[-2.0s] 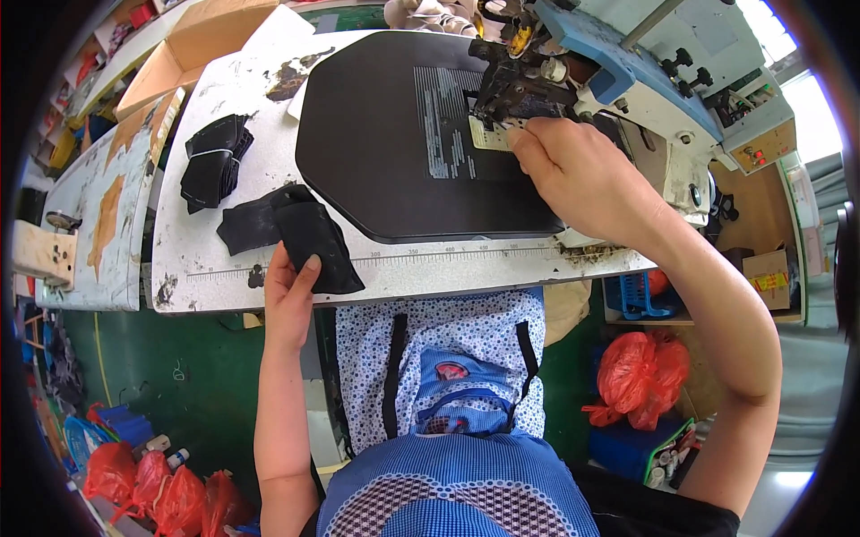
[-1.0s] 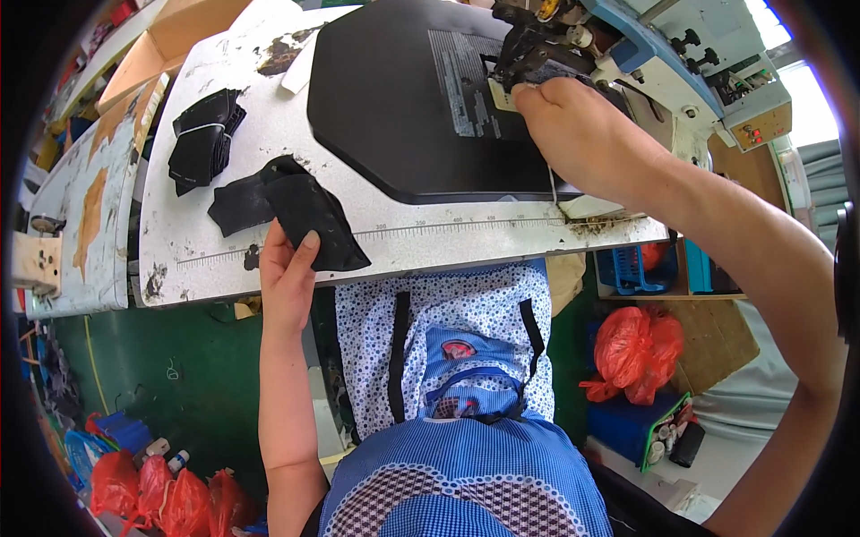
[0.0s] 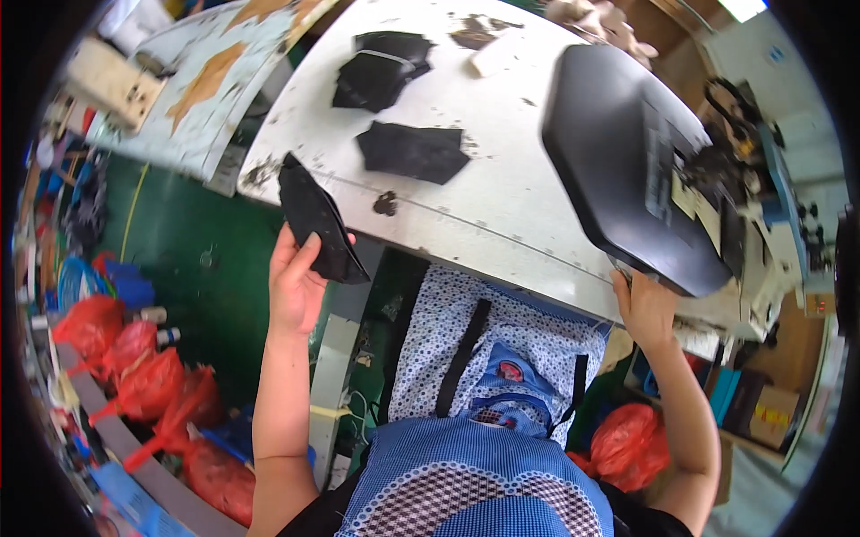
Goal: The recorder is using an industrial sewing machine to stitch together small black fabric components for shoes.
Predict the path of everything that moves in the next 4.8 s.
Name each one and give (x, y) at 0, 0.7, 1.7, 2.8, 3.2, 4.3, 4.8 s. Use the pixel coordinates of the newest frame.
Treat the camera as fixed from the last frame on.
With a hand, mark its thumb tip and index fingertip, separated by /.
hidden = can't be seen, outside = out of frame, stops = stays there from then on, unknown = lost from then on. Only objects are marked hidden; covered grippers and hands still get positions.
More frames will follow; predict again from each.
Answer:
small stack of black fabric pieces: (320, 222) (442, 366) (357, 247) (261, 179) (294, 137) stops
loose flat black fabric pieces: (413, 152) (413, 152) (413, 152) (388, 152) (486, 129) hidden hidden
thick bundle of black fabric pieces: (382, 70) (382, 70) (382, 70) (382, 70) (382, 70) (396, 146) (481, 329)
left hand: (308, 239)/(313, 210) (444, 384)/(454, 357) (354, 269)/(355, 245) (276, 201)/(271, 184) (324, 102)/(304, 75) (377, 179)/(371, 139) (484, 347)/(460, 300)
right hand: (616, 273)/(631, 265) (448, 209)/(451, 175) (406, 233)/(365, 205) (400, 168)/(409, 137) (483, 143)/(494, 138) (526, 214)/(530, 181) (519, 329)/(521, 322)

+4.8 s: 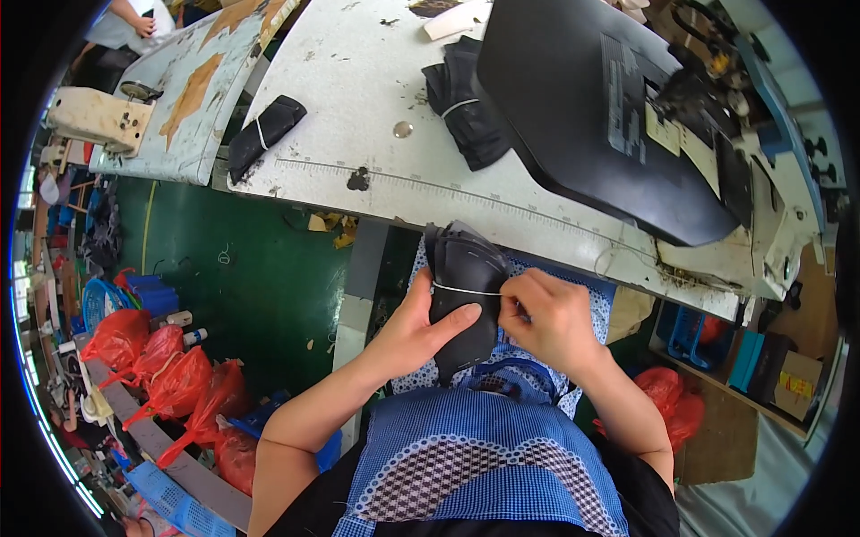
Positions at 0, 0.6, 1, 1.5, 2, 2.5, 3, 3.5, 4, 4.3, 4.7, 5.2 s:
thick bundle of black fabric pieces: (465, 295) (564, 294) (568, 245) (584, 244) (614, 256) stops
black fabric shoe piece: hidden hidden hidden hidden (614, 246) (695, 310) (756, 338) (803, 242) (765, 177) (761, 166) (751, 157) (735, 122)
left hand: (474, 313)/(452, 267) (509, 293)/(559, 274) (541, 253)/(528, 194) (530, 249)/(517, 198) (535, 257)/(529, 221) (567, 269)/(572, 279) (599, 304)/(584, 303) (611, 137)/(604, 67) (625, 169)/(638, 134) (610, 160)/(636, 127) (601, 153)/(634, 128) (602, 125)/(625, 105)
right hand: (515, 294)/(515, 286) (556, 298)/(546, 258) (574, 236)/(561, 206) (557, 270)/(564, 234) (580, 283)/(582, 273) (626, 322)/(626, 308) (637, 287)/(645, 296) (643, 258)/(667, 198) (641, 230)/(652, 169) (638, 234)/(647, 177) (604, 238)/(631, 178) (602, 213)/(635, 168)

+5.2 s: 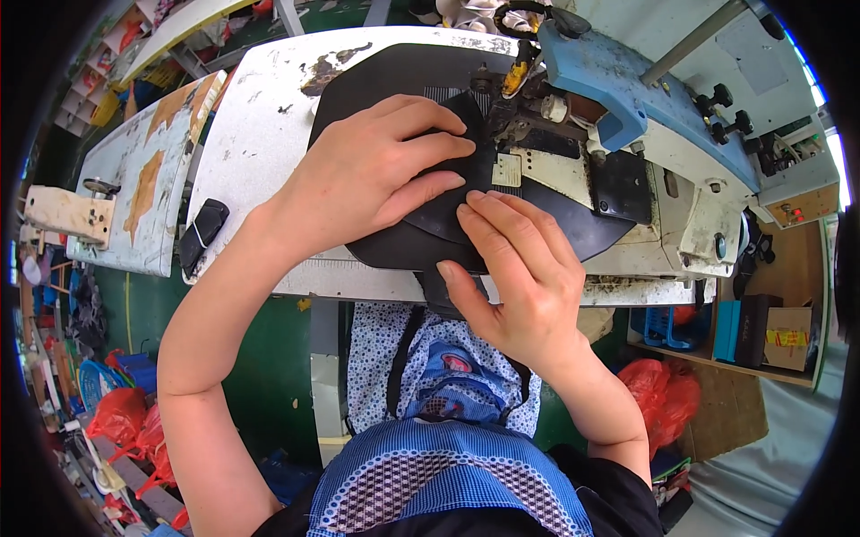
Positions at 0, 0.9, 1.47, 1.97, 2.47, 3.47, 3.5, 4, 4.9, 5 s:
black fabric shoe piece: (450, 175) (438, 102) (280, 195) (277, 171) stops
black fabric shoe piece: hidden hidden hidden (440, 404) (480, 228) (436, 198) (436, 198) (458, 170) (399, 72) (326, 77)
left hand: (441, 178)/(462, 150) (436, 118)/(445, 83) (282, 212)/(276, 185) (463, 327)/(465, 286) (475, 255)/(476, 194) (430, 184)/(455, 159) (430, 182)/(454, 157) (438, 184)/(461, 143) (403, 77)/(404, 50) (321, 76)/(332, 58)
right hand: (454, 262)/(471, 214) (459, 234)/(473, 186) (454, 303)/(451, 281) (526, 377)/(521, 369) (503, 281)/(497, 256) (444, 290)/(446, 230) (443, 289)/(445, 227) (464, 279)/(476, 216) (481, 248)/(487, 206) (502, 305)/(501, 296)

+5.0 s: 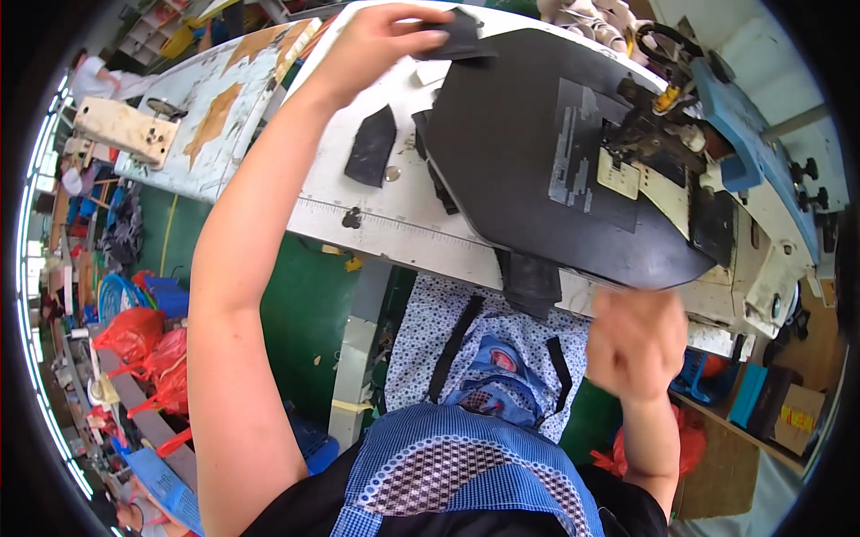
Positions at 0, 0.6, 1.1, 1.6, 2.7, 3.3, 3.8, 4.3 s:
black fabric shoe piece: (454, 36) (374, 141) stops
black fabric shoe piece: hidden hidden (516, 371) (619, 260) (620, 202) (636, 176) (631, 147) (571, 77)
left hand: (439, 37)/(450, 22) (492, 308)/(503, 294) (511, 294)/(520, 271) (582, 241)/(587, 194) (551, 172)/(580, 157) (539, 175)/(573, 147) (562, 151)/(582, 114) (549, 80)/(552, 51)
right hand: (586, 311)/(596, 301) (533, 291)/(534, 277) (555, 360)/(565, 346) (601, 291)/(608, 269) (561, 269)/(564, 230) (572, 243)/(578, 212) (585, 232)/(598, 203) (590, 222)/(605, 193)

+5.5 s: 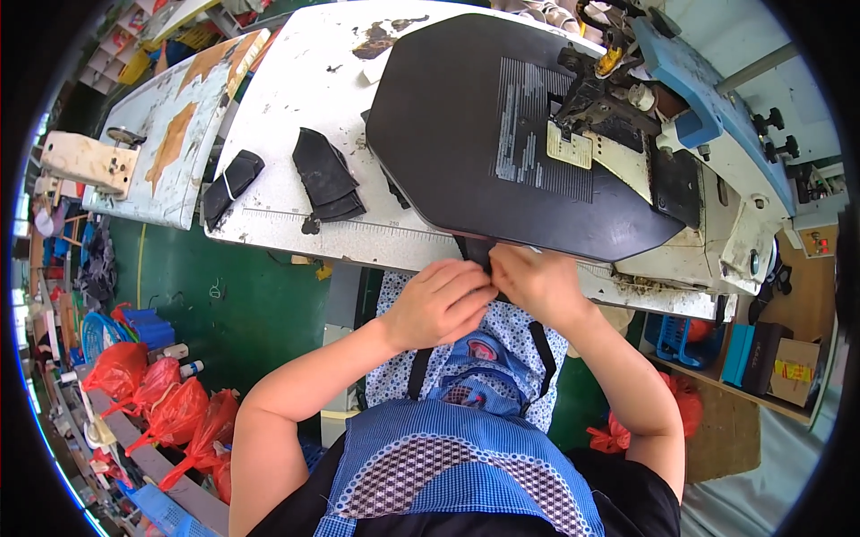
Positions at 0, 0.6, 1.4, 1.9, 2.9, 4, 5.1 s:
black fabric shoe piece: hidden (575, 211) (555, 175) (545, 142) (550, 90) (342, 139) (342, 139)
left hand: (481, 316)/(489, 302) (544, 277)/(551, 190) (504, 174)/(537, 143) (494, 154)/(527, 133) (508, 110)/(522, 77) (460, 314)/(478, 305) (544, 193)/(531, 154)
right hand: (504, 267)/(500, 256) (570, 268)/(579, 256) (516, 271)/(523, 229) (493, 259)/(507, 194) (522, 227)/(544, 168) (501, 272)/(498, 251) (560, 248)/(566, 221)

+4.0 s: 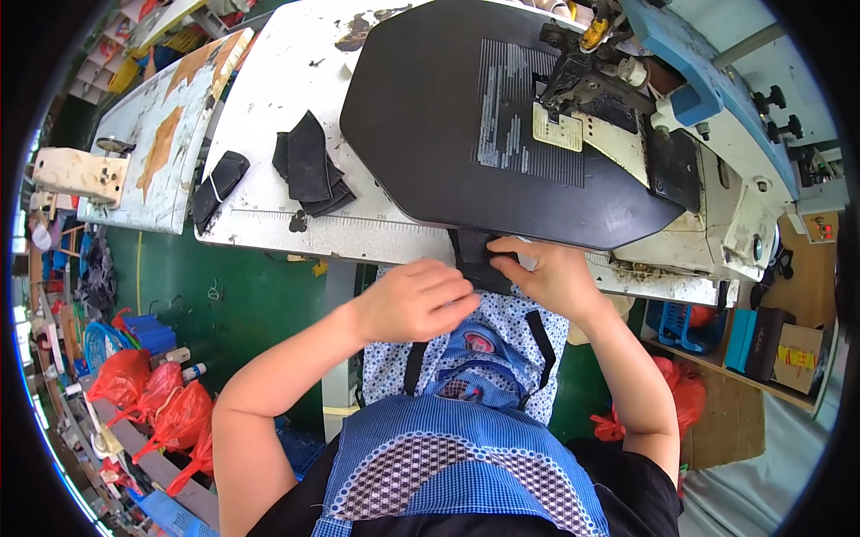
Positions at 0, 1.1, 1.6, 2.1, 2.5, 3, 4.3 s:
black fabric shoe piece: hidden (544, 178) (529, 166) (528, 173) (519, 166) (509, 140) (462, 34)
left hand: (456, 306)/(474, 296) (534, 178)/(521, 138) (495, 169)/(523, 127) (502, 166)/(533, 126) (500, 159)/(527, 123) (489, 131)/(518, 109) (451, 35)/(444, 13)
right hand: (497, 262)/(494, 240) (555, 236)/(559, 207) (538, 238)/(542, 213) (533, 239)/(537, 215) (525, 248)/(522, 207) (525, 213)/(518, 174) (559, 192)/(562, 165)

